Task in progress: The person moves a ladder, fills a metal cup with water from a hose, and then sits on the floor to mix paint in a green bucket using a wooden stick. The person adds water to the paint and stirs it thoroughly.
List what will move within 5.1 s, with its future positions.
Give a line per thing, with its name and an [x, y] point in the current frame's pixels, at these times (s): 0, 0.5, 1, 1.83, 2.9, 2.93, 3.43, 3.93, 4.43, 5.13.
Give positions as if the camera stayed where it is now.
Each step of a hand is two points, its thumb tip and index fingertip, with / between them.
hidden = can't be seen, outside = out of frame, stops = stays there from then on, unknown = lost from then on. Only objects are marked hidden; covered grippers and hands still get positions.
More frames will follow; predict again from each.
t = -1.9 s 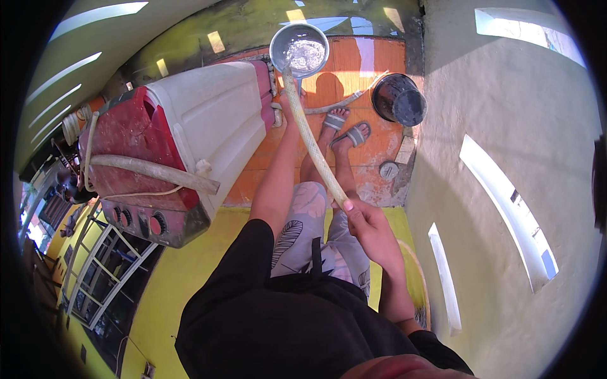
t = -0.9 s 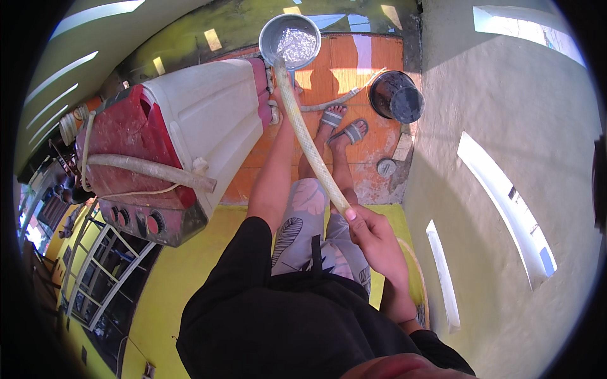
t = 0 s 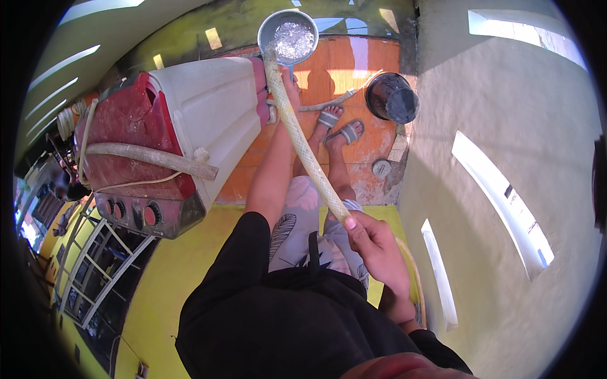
pale yellow water hose: [322, 184] [315, 182] [309, 185] [307, 184] [314, 186] [314, 186] [316, 182] [314, 182] [324, 162] [332, 144]
right hand: [348, 222]/[337, 223] [348, 226]/[337, 224] [345, 229]/[333, 226] [340, 225]/[328, 226] [344, 221]/[333, 221] [345, 221]/[333, 221] [345, 218]/[334, 219] [345, 216]/[332, 218] [342, 176]/[333, 183] [354, 155]/[345, 162]

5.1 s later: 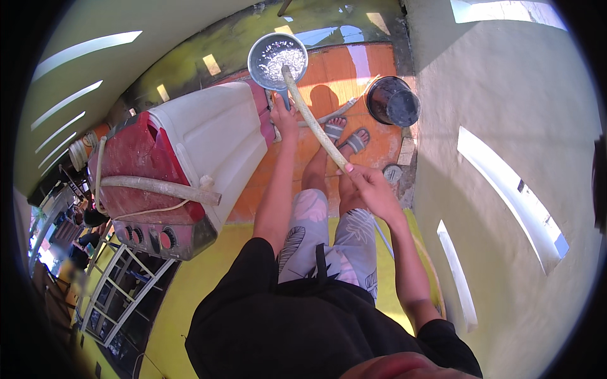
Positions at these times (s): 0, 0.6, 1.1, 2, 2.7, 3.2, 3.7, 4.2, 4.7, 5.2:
gray-blue water dipper with handle: [278, 63] [300, 44] [310, 29] [304, 75] [292, 210] [284, 271] [281, 310] [302, 325] [258, 320] [172, 308]
pale yellow water hose: [337, 156] [344, 148] [410, 123] [412, 189] stops
water tap valve handle: hidden hidden hidden [460, 339] [453, 356] [452, 351] [452, 354] [443, 366] hidden hidden
left hand: [279, 95]/[290, 105] [297, 77]/[309, 88] [304, 61]/[316, 73] [304, 117]/[307, 135] [279, 244]/[281, 241] [276, 293]/[281, 288] [277, 323]/[283, 314] [294, 333]/[297, 323] [267, 332]/[274, 324] [193, 327]/[200, 320]
right hand: [349, 168]/[343, 175] [366, 152]/[356, 160] [424, 114]/[411, 122] [420, 220]/[427, 211] [452, 356]/[450, 362] [457, 345]/[455, 346] [463, 337]/[461, 337] [448, 307]/[448, 291] [288, 333]/[294, 309] [184, 309]/[190, 305]

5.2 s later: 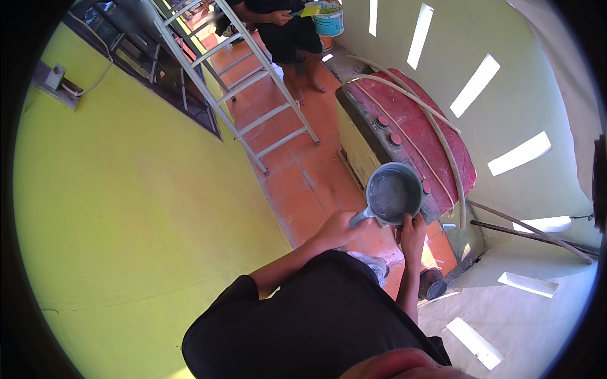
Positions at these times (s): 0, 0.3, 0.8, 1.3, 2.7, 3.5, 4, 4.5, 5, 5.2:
gray-blue water dipper with handle: [394, 194] [357, 138] [326, 79] [321, 54] [295, 16] outside outside outside outside outside
left hand: [370, 220]/[363, 226] [335, 166]/[332, 174] [308, 98]/[305, 107] [302, 65]/[301, 73] [283, 22]/[286, 29] [300, 2]/[306, 7] outside/[287, 2] outside [237, 8]/[241, 11] [236, 13]/[240, 15]
right hand: [409, 214]/[403, 217] [378, 155]/[373, 159] [344, 89]/[343, 91] [335, 60]/[335, 64] [306, 16]/[306, 18] outside/[321, 0] outside outside outside outside

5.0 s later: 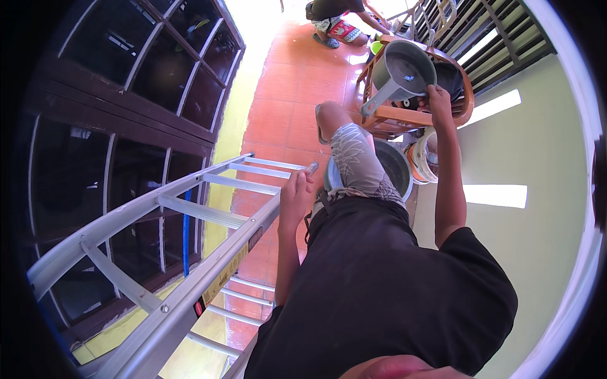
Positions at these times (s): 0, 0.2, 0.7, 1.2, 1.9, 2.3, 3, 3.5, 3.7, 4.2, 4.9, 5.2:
gray-blue water dipper with handle: [404, 69] [396, 57] [386, 39] [388, 18] [394, 4] [404, 14] [413, 3] outside outside [393, 2] [378, 31] [377, 36]
left hand: [302, 173]/[310, 175] [294, 169]/[301, 170] [280, 95]/[285, 100] [285, 102]/[288, 107] [285, 49]/[287, 54] [294, 14]/[294, 19] outside outside outside outside outside outside
right hand: [427, 86]/[422, 90] [416, 69]/[410, 72] [397, 46]/[395, 45] [398, 24]/[396, 24] [400, 9]/[398, 10] [406, 18]/[405, 19] [411, 4]/[410, 6] outside outside outside/[387, 1] [370, 28]/[372, 30] [371, 34]/[372, 36]

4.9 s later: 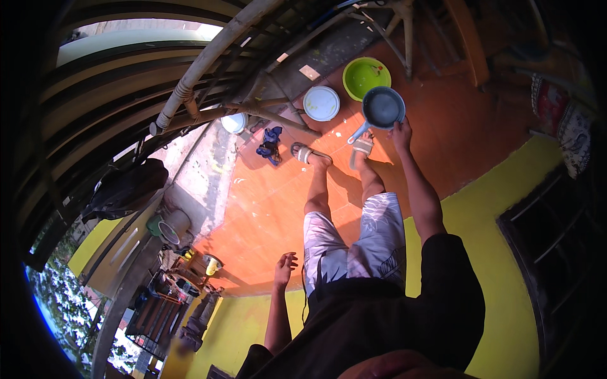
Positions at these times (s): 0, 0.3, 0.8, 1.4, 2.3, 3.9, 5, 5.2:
gray-blue water dipper with handle: [382, 108] [385, 101] [385, 99] [387, 100] [396, 105] [390, 118] [269, 166] [268, 160]
left hand: [290, 254]/[295, 254] [301, 254]/[306, 253] [304, 253]/[309, 253] [305, 252]/[311, 251] [311, 249]/[317, 247] [329, 202]/[329, 195] [275, 181]/[288, 180] [272, 175]/[285, 168]
right hand: [396, 121]/[395, 115] [398, 112]/[397, 108] [397, 108]/[397, 107] [398, 108]/[397, 107] [410, 118]/[408, 116] [408, 133]/[405, 127] [292, 164]/[293, 157] [332, 154]/[336, 153]

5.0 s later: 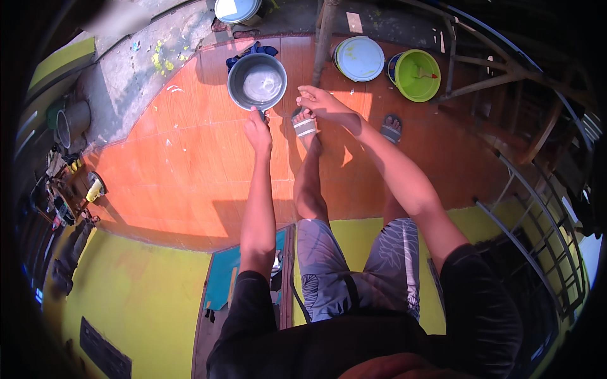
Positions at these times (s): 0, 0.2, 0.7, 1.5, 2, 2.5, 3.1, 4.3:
gray-blue water dipper with handle: [258, 82] [260, 72] [267, 62] [279, 66] stops
small paintbrush with red handle: [428, 76] [428, 76] [423, 71] [414, 69] [403, 60] [410, 73] [407, 62] [416, 59]
left hand: [252, 108]/[268, 116] [250, 96]/[272, 98] [256, 78]/[270, 80] [280, 100]/[286, 99] [320, 101]/[320, 98] [348, 109]/[348, 105] [340, 111]/[343, 107] [364, 190]/[365, 187]
right hand: [299, 98]/[298, 90] [355, 119]/[355, 121] [428, 78]/[426, 75] [420, 71]/[419, 68] [408, 65]/[410, 63] [414, 74]/[417, 73] [413, 67]/[413, 65] [422, 62]/[421, 60]

